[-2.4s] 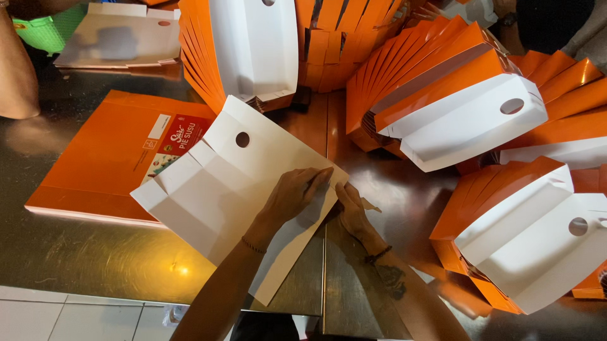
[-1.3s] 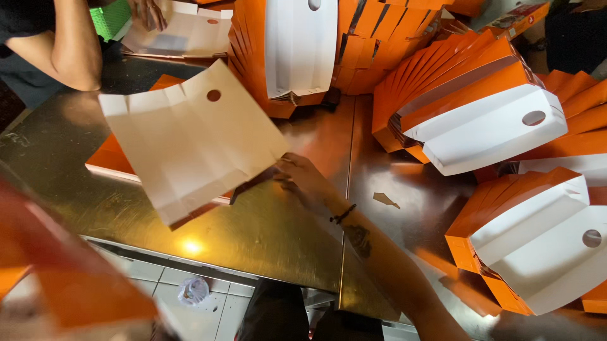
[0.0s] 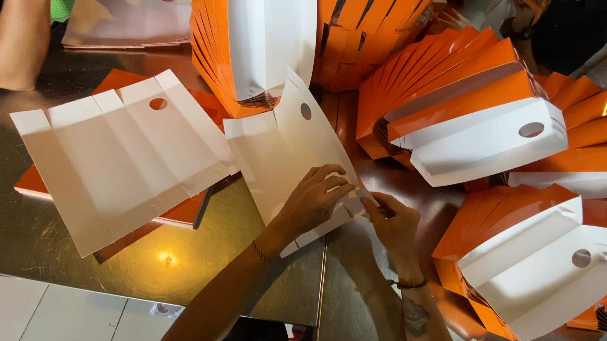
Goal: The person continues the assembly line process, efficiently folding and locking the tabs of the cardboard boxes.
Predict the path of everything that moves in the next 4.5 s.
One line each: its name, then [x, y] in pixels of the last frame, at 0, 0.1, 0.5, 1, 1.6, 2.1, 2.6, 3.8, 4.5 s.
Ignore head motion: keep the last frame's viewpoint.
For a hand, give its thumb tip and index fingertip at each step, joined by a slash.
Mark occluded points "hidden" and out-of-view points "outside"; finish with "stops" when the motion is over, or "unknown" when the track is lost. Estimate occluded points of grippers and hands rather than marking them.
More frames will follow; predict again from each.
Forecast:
orange and white cardboard pie box: [294, 170] [297, 171] [294, 163] [305, 171] [292, 172] [288, 184] [310, 161] [315, 153] [288, 162]
left hand: [343, 197]/[352, 196] [341, 190]/[350, 189] [353, 201]/[366, 194] [362, 209]/[373, 193] [362, 205]/[363, 204] [364, 215]/[366, 213] [346, 186]/[348, 186] [361, 204]/[358, 213] [348, 199]/[346, 211]
right hand: [365, 206]/[369, 195] [371, 203]/[373, 201] [368, 205]/[369, 200] [374, 207]/[372, 200] [353, 220]/[364, 219] [358, 218]/[367, 196] [338, 222]/[362, 187] [370, 205]/[367, 209] [359, 217]/[367, 214]

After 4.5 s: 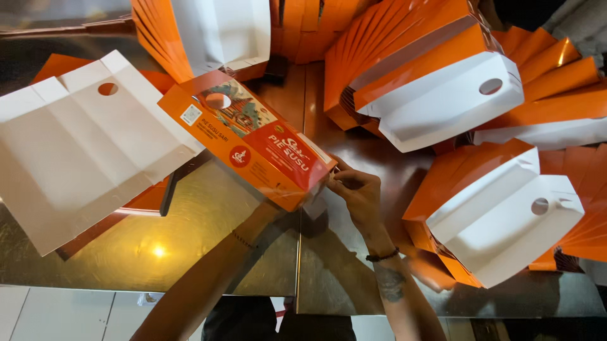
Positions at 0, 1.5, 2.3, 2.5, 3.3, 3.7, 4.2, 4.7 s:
orange and white cardboard pie box: [249, 138] [299, 108] [245, 143] [251, 140] [312, 127] [336, 111] [275, 171] [281, 165]
left hand: [313, 171]/[313, 183] [325, 172]/[324, 167] [272, 151]/[263, 146] [294, 169]/[303, 180] [276, 152]/[275, 137] [287, 190]/[307, 172] [318, 169]/[322, 166] [318, 173]/[323, 165]
right hand: [324, 188]/[332, 183] [333, 163]/[331, 164] [310, 191]/[318, 187] [312, 189]/[329, 187] [395, 168]/[388, 159] [376, 192]/[405, 145] [347, 173]/[336, 166] [336, 178]/[340, 175]

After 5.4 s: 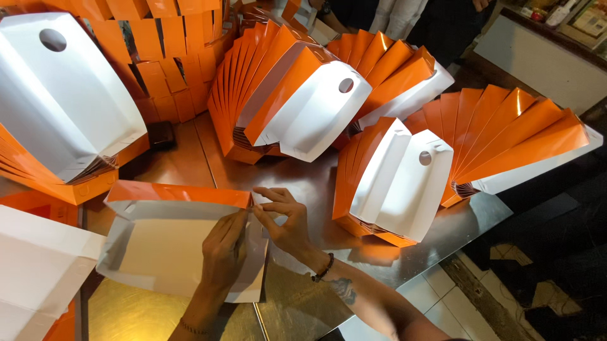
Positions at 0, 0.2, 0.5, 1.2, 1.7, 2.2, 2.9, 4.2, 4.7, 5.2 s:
orange and white cardboard pie box: [182, 237] [187, 238] [180, 232] [179, 235] [195, 238] [184, 240] [173, 226] [179, 236] [183, 229] [187, 217]
left hand: [242, 230]/[250, 217] [239, 232]/[251, 221] [239, 227]/[243, 222] [238, 222]/[239, 219] [245, 229]/[248, 226] [246, 229]/[249, 227] [241, 232]/[237, 238] [235, 225]/[242, 223] [241, 227]/[245, 233] [248, 232]/[242, 246]
right hand: [255, 215]/[253, 215] [254, 218]/[252, 220] [249, 222]/[240, 219] [248, 223]/[246, 218] [244, 242]/[252, 206] [244, 238]/[241, 204] [238, 238]/[238, 210] [241, 232]/[237, 226] [242, 232]/[242, 227] [250, 229]/[257, 215]

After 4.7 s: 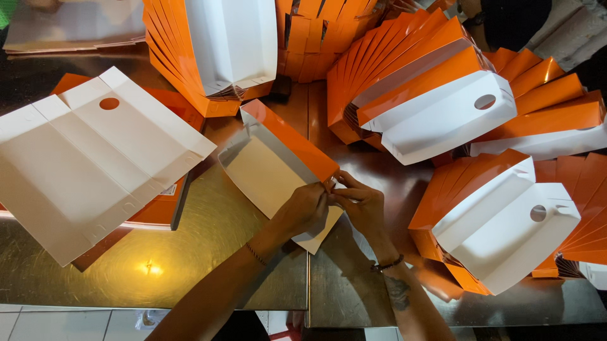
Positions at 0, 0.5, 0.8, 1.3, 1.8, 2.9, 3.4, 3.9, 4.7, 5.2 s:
orange and white cardboard pie box: [281, 173] [293, 164] [303, 152] [370, 118] [349, 115] [325, 176] [326, 181] [287, 131] [291, 135] [373, 120]
left hand: [329, 195]/[328, 202] [344, 201]/[331, 210] [353, 232]/[349, 199] [339, 212]/[341, 190] [318, 172]/[316, 179] [333, 187]/[335, 186] [342, 193]/[337, 190] [339, 196]/[335, 184] [335, 192]/[338, 191] [342, 196]/[323, 164]
right hand: [328, 199]/[330, 194] [336, 200]/[348, 190] [339, 196]/[350, 175] [382, 180]/[413, 168] [368, 188]/[402, 169] [342, 187]/[346, 202] [341, 190]/[337, 191] [333, 191]/[335, 194] [326, 206]/[341, 198] [382, 177]/[390, 166]

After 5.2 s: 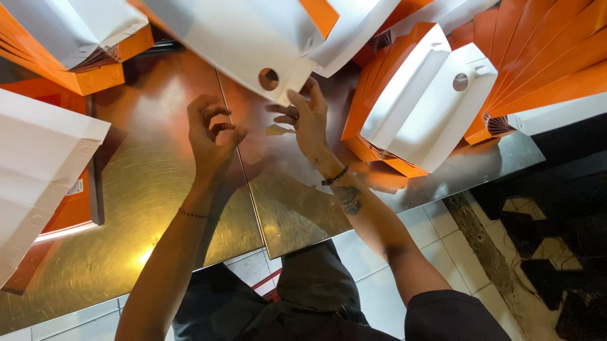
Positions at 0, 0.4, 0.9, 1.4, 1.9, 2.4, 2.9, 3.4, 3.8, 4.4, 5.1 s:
orange and white cardboard pie box: [251, 33] [191, 65] [263, 105] [303, 121] [296, 135] [216, 75] [491, 82] [434, 109] stops
left hand: [249, 131]/[216, 103] [228, 119]/[208, 120] [272, 169]/[273, 153] [265, 182]/[276, 133] [276, 174]/[274, 126] [182, 126]/[214, 103] [270, 168]/[270, 160] [259, 160]/[259, 159] unknown
right hand: [288, 97]/[294, 82] [261, 119]/[284, 131] [244, 151]/[270, 85] [308, 118]/[307, 127] [294, 127]/[297, 112] [260, 167]/[263, 163] [390, 125]/[389, 127] [348, 147]/[357, 129] [314, 206]/[306, 203] [326, 210]/[317, 207] [312, 211]/[296, 200]

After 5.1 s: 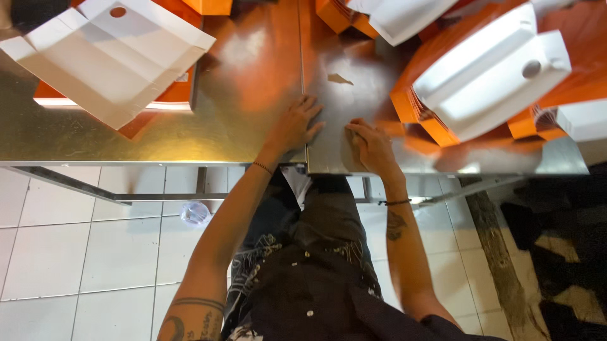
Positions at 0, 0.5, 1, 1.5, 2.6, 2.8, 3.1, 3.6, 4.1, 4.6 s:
orange and white cardboard pie box: [112, 55] [112, 55] [113, 41] [243, 46] [244, 6] [219, 36] [212, 21] [251, 27] [251, 33] [253, 40]
left hand: [327, 127]/[328, 109] [318, 97]/[317, 80] [204, 27]/[196, 41] [314, 95]/[311, 80] [307, 75]/[320, 69] [313, 74]/[321, 69] [282, 28]/[282, 25] [295, 46]/[300, 41] [291, 56]/[295, 54] [311, 63]/[313, 76]
right hand: [355, 140]/[344, 128] [304, 92]/[309, 81] [295, 65]/[300, 63] [296, 47]/[291, 33] [328, 126]/[305, 66] [323, 116]/[308, 98] [312, 76]/[313, 62] [322, 62]/[320, 59] [323, 60]/[319, 51] [314, 69]/[308, 49]

